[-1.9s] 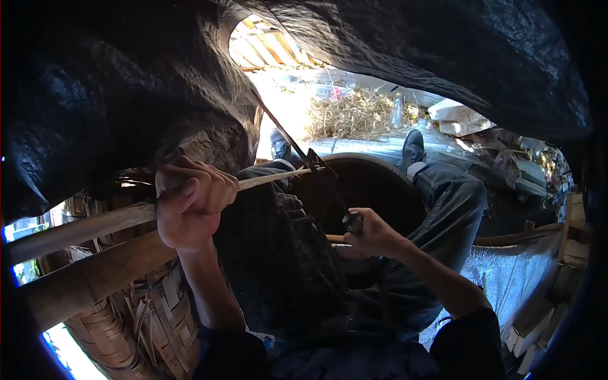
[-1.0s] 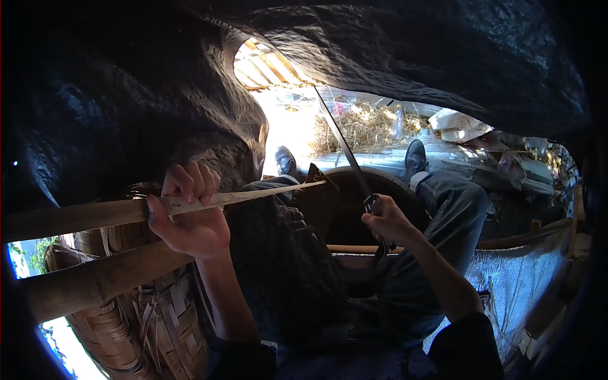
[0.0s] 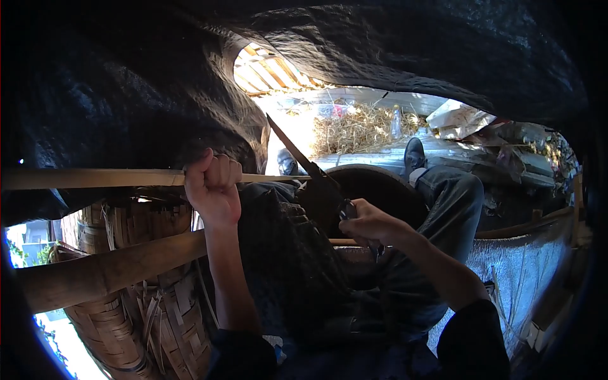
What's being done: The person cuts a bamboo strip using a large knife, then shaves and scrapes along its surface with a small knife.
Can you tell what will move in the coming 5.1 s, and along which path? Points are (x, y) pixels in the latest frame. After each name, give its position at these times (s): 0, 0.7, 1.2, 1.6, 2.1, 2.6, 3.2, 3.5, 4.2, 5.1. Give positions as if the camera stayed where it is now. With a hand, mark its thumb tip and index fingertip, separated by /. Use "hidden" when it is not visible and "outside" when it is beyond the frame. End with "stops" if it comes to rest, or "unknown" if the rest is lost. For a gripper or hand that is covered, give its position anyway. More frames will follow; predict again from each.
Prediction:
long bamboo strip: (209, 178) (209, 163) (210, 164) (210, 162) (204, 162) (200, 165) (198, 185) (209, 184) (232, 196) (224, 190)
large dark-handled knife: (317, 175) (316, 172) (310, 179) (312, 179) (330, 180) (341, 177) (338, 170) (335, 165) (321, 162) (341, 163)
left hand: (199, 147)/(202, 185) (209, 134)/(207, 173) (204, 134)/(204, 174) (206, 132)/(203, 172) (199, 131)/(197, 171) (195, 135)/(192, 172) (194, 166)/(202, 189) (182, 157)/(206, 187) (233, 200)/(219, 213) (224, 174)/(219, 200)
right hand: (342, 225)/(349, 226) (343, 231)/(347, 228) (341, 231)/(345, 230) (343, 230)/(347, 228) (354, 217)/(358, 213) (362, 216)/(366, 215) (360, 210)/(365, 207) (356, 210)/(359, 206) (364, 212)/(365, 210) (368, 218)/(374, 215)

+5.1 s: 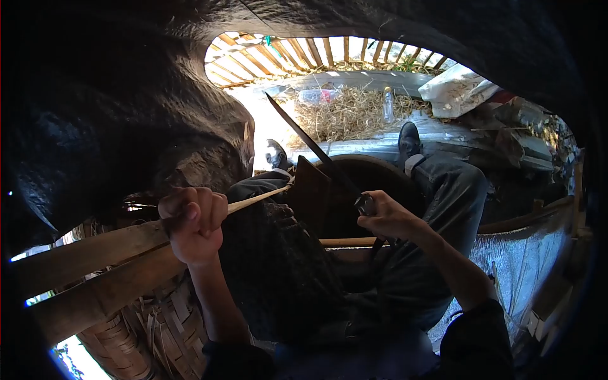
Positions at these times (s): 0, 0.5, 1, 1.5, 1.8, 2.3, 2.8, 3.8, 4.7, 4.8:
long bamboo strip: (190, 222) (188, 223) (187, 197) (181, 195) (178, 193) (170, 195) (172, 171) (189, 199) (196, 191) (197, 194)
large dark-handled knife: (328, 162) (323, 169) (315, 172) (307, 174) (323, 169) (301, 169) (299, 171) (289, 161) (298, 180) (296, 165)
left hand: (185, 209)/(189, 231) (170, 207)/(181, 231) (164, 166)/(178, 199) (153, 164)/(170, 197) (145, 167)/(169, 196) (136, 177)/(159, 194) (142, 144)/(162, 174) (180, 193)/(179, 213) (180, 176)/(182, 203) (184, 181)/(186, 206)

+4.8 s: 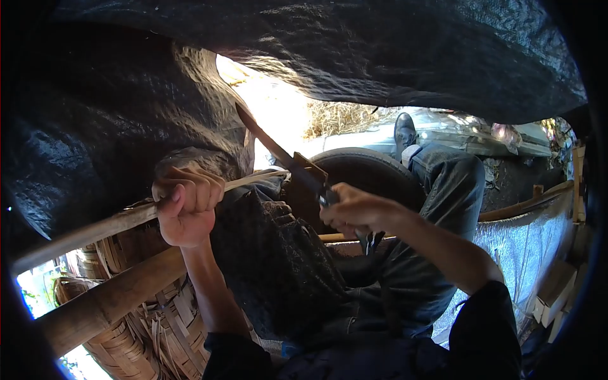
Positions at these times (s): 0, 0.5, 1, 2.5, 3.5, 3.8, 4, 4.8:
long bamboo strip: (190, 198) (190, 197) (189, 196) (186, 199) (193, 192) (200, 192) (196, 187) (185, 185)
large dark-handled knife: (290, 162) (306, 166) (302, 162) (301, 148) (285, 165) (303, 166) (302, 171) (300, 166)
right hand: (325, 221)/(332, 217) (334, 222)/(340, 222) (334, 225)/(339, 223) (337, 206)/(343, 204) (332, 224)/(336, 220) (340, 211)/(344, 210) (334, 213)/(342, 212) (332, 212)/(335, 210)

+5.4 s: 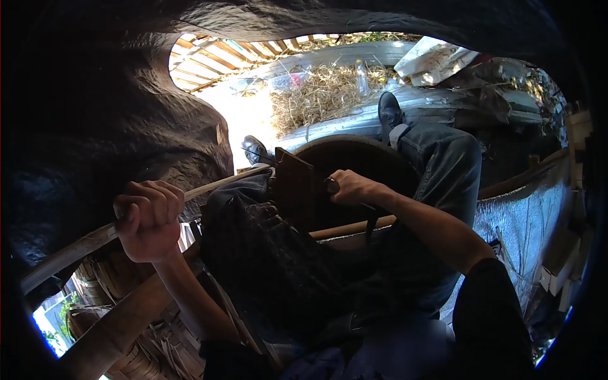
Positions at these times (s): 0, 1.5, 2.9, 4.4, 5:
long bamboo strip: (152, 210) (145, 215) (143, 215) (148, 209) (160, 225)
large dark-handled knife: (295, 170) (268, 173) (252, 158) (276, 154) (277, 161)
left hand: (131, 207)/(142, 228) (99, 230)/(144, 221) (97, 237)/(139, 226) (96, 250)/(137, 223) (99, 271)/(150, 240)
right hand: (334, 198)/(334, 193) (315, 233)/(317, 223) (308, 215)/(313, 210) (326, 196)/(327, 191) (320, 208)/(327, 205)

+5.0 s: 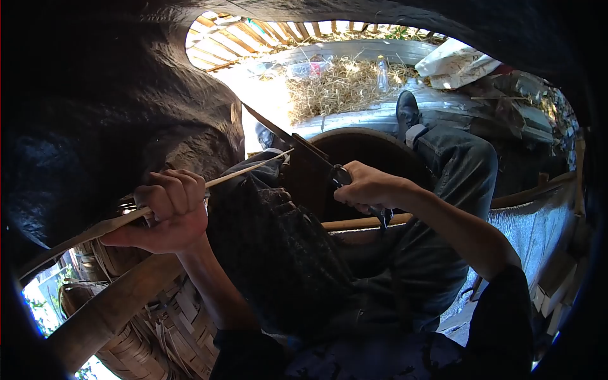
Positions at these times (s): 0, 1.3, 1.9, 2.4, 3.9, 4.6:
long bamboo strip: (171, 200) (167, 193) (162, 189) (164, 183) (161, 186) (179, 247)
large dark-handled knife: (299, 145) (292, 154) (283, 142) (287, 148) (304, 141) (333, 129)
left hand: (97, 248)/(158, 216) (99, 227)/(156, 208) (102, 225)/(152, 200) (101, 220)/(155, 194) (102, 230)/(151, 191) (131, 268)/(174, 265)
right hand: (339, 198)/(346, 196) (319, 208)/(324, 207) (315, 202)/(319, 202) (325, 202)/(326, 199) (331, 183)/(334, 180) (375, 192)/(376, 177)

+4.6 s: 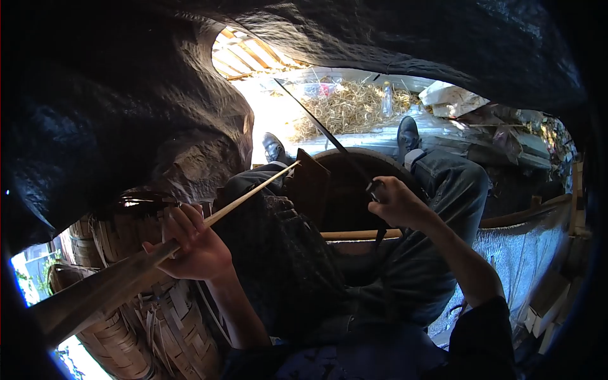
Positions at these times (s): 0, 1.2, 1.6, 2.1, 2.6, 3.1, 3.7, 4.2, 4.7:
long bamboo strip: (190, 233) (190, 188) (185, 201) (183, 224) (181, 234) (191, 234) (215, 288) (243, 282) (256, 259)
large dark-handled knife: (337, 145) (298, 162) (318, 148) (468, 273) hidden hidden hidden hidden hidden
small blue-handled knife: hidden hidden hidden hidden (458, 253) (458, 253) (482, 243) (292, 176) (284, 139)
left hand: (140, 246)/(182, 248) (133, 218)/(179, 193) (134, 219)/(184, 207) (134, 231)/(181, 234) (137, 235)/(188, 238) (140, 236)/(191, 242) (191, 292)/(214, 298) (213, 303)/(235, 308) (286, 360)/(301, 344)
right hand: (370, 204)/(373, 191) (333, 201)/(334, 198) (357, 200)/(357, 190) (446, 319)/(456, 307) (433, 325)/(441, 320) (464, 289)/(472, 281) (463, 269)/(463, 263) (269, 199)/(278, 201) (266, 163)/(276, 161)

